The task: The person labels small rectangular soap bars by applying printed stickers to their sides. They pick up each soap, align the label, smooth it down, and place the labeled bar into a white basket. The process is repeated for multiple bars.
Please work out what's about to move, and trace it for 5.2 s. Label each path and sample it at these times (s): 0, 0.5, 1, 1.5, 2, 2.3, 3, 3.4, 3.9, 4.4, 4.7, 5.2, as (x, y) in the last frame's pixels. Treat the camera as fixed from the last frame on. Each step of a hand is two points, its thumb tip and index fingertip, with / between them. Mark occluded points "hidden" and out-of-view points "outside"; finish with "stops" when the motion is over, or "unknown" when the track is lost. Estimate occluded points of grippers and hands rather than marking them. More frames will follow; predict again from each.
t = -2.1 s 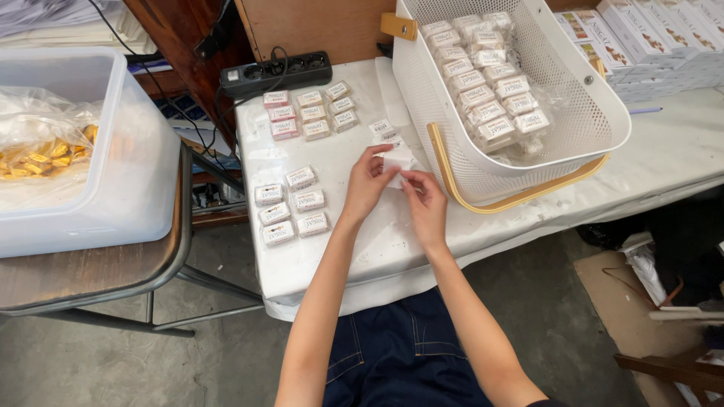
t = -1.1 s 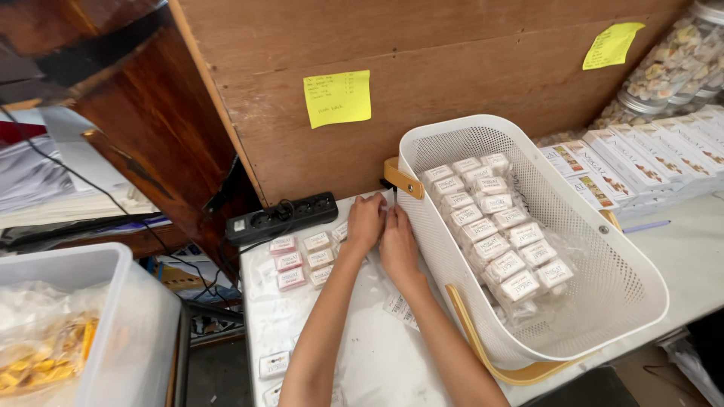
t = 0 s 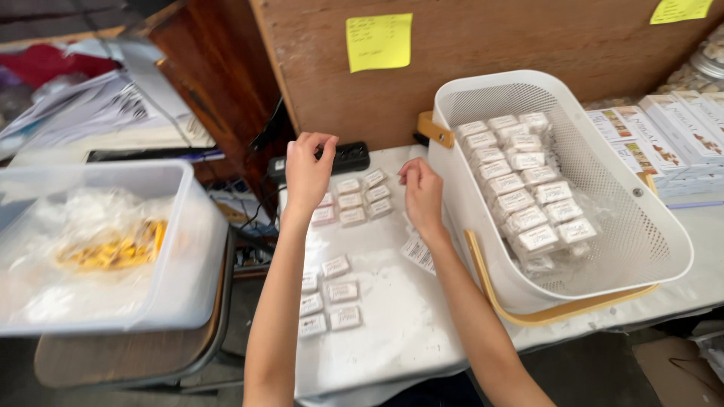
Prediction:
wrapped beige soap bar: (379, 208) (379, 208) (379, 208) (379, 208) (382, 217) (383, 217) (387, 237) (385, 242) (388, 250) (389, 269) (388, 273) (389, 277)
left hand: (337, 142)/(335, 147) (387, 239)/(383, 219) (388, 244)/(386, 220) (386, 238)/(366, 213) (379, 242)/(370, 217) (382, 243)/(370, 218) (376, 242)/(369, 218) (383, 248)/(381, 238) (372, 266)/(381, 250) (377, 284)/(381, 269) (375, 288)/(381, 272) (376, 295)/(378, 276)
right hand: (411, 165)/(400, 177) (399, 230)/(397, 243) (400, 229)/(402, 240) (398, 219)/(397, 198) (399, 228)/(398, 211) (389, 231)/(394, 208) (387, 258)/(390, 244) (409, 248)/(394, 232) (408, 261)/(397, 250) (404, 281)/(398, 265) (404, 287)/(399, 272) (406, 291)/(404, 266)

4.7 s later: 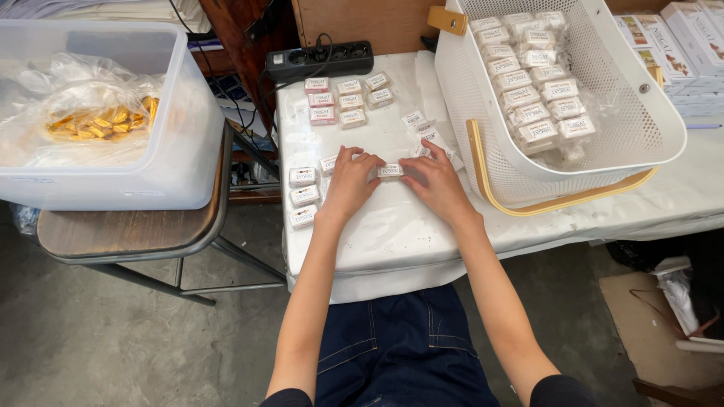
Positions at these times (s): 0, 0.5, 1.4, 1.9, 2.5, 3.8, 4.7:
short strip of printed labels: (454, 159) (446, 157) (432, 154) (426, 153) (427, 154) (427, 191) (434, 196)
left hand: (376, 182)/(383, 167) (377, 187)/(380, 169) (419, 156)/(413, 146) (420, 160)/(413, 142) (419, 160)/(414, 148) (431, 166)/(431, 172) (434, 170)/(434, 177)
right hand: (404, 180)/(401, 165) (407, 181)/(406, 157) (431, 165)/(432, 152) (430, 164)/(434, 142) (429, 164)/(432, 141) (433, 183)/(439, 166) (433, 181)/(441, 167)

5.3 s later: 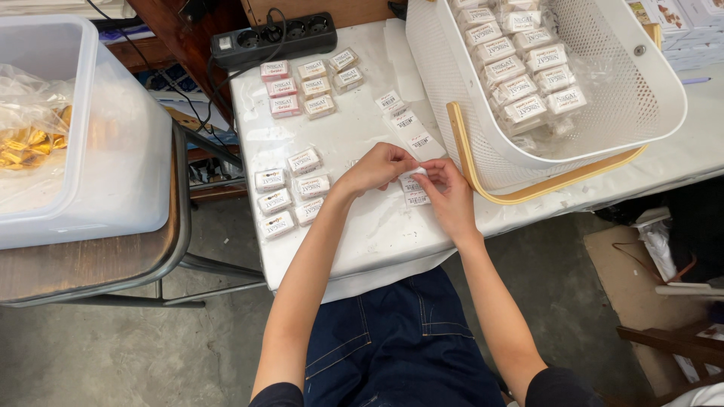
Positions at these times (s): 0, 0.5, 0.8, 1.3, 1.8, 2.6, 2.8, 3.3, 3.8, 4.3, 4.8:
small printed sticker: hidden hidden hidden hidden hidden hidden hidden (422, 167) (419, 165) (418, 161) (380, 136)
left hand: (414, 165)/(417, 171) (416, 162)/(417, 171) (416, 164)/(415, 170) (414, 161)/(412, 167) (409, 158)/(407, 163) (414, 156)/(412, 159) (412, 152)/(412, 156) (409, 149)/(407, 152) (416, 147)/(414, 147) (385, 147)/(387, 128) (356, 176)/(360, 161)
right hand: (415, 176)/(422, 165) (417, 174)/(426, 165) (417, 174)/(425, 165) (419, 171)/(423, 170) (419, 174)/(417, 174) (415, 172)/(413, 167) (420, 170)/(416, 167) (422, 169)/(418, 157) (431, 170)/(438, 142) (430, 171)/(435, 141) (382, 172)/(392, 119)

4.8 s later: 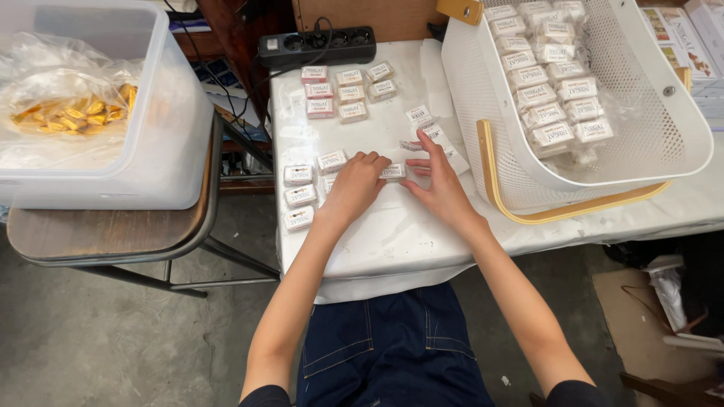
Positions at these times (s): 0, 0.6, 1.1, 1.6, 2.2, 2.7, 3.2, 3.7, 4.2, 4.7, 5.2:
small printed sticker: (409, 145) (401, 146) (396, 141) (402, 144) (411, 153) (409, 157) (402, 167) (394, 174) stops
right hand: (406, 179)/(422, 130) (403, 176)/(422, 120) (400, 172)/(426, 117) (404, 174)/(429, 120) (412, 161)/(414, 142) (416, 160)/(416, 156) (411, 164)/(410, 159) (401, 173)/(402, 149) (400, 172)/(410, 154) stops

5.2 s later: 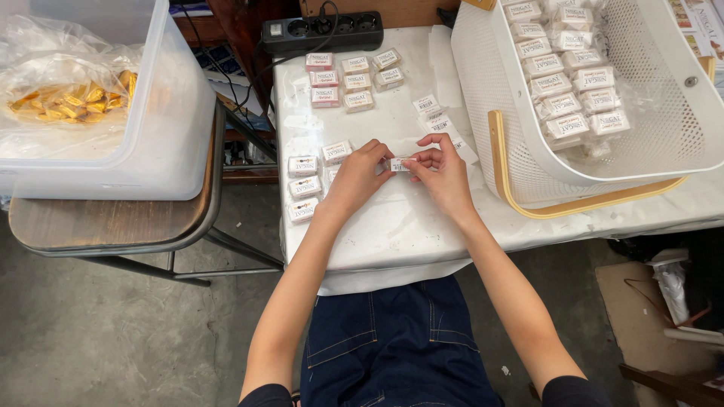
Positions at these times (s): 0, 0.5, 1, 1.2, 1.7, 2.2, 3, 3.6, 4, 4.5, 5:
right hand: (405, 164)/(419, 146) (403, 164)/(418, 146) (403, 164)/(417, 147) (403, 164)/(418, 147) (402, 164)/(417, 146) (403, 163)/(415, 140) (402, 161)/(419, 137) (401, 157)/(417, 136) (421, 142)/(428, 136) (404, 157)/(420, 150) (412, 155)/(414, 153)

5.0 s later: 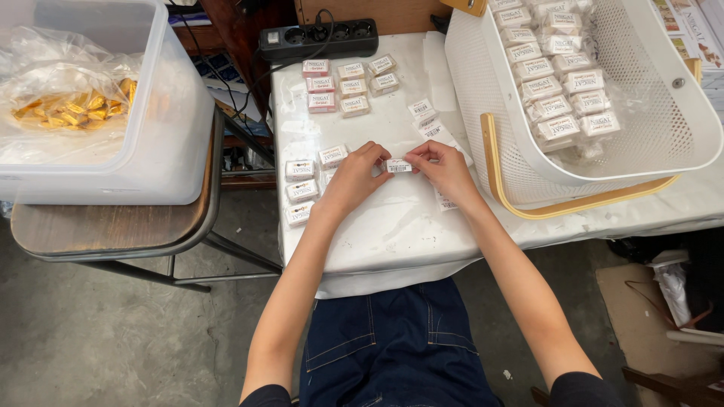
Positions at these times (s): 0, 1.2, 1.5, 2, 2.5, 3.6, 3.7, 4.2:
wrapped beige soap bar: (398, 165) (394, 166) (392, 165) (360, 150) (355, 145) stops
small printed sticker: (398, 166) (394, 169) (392, 170) (361, 155) (357, 150) hidden hidden hidden
left hand: (385, 177)/(389, 158) (384, 175)/(385, 160) (382, 174)/(383, 159) (346, 167)/(347, 147) (344, 155)/(348, 146) (338, 189)/(339, 181) (333, 187)/(335, 181) (313, 171)/(316, 152)
right hand: (407, 158)/(409, 156) (402, 171)/(405, 152) (408, 171)/(404, 158) (377, 155)/(371, 141) (374, 151)/(371, 140) (365, 174)/(364, 156) (358, 184)/(353, 171) (369, 152)/(371, 137)

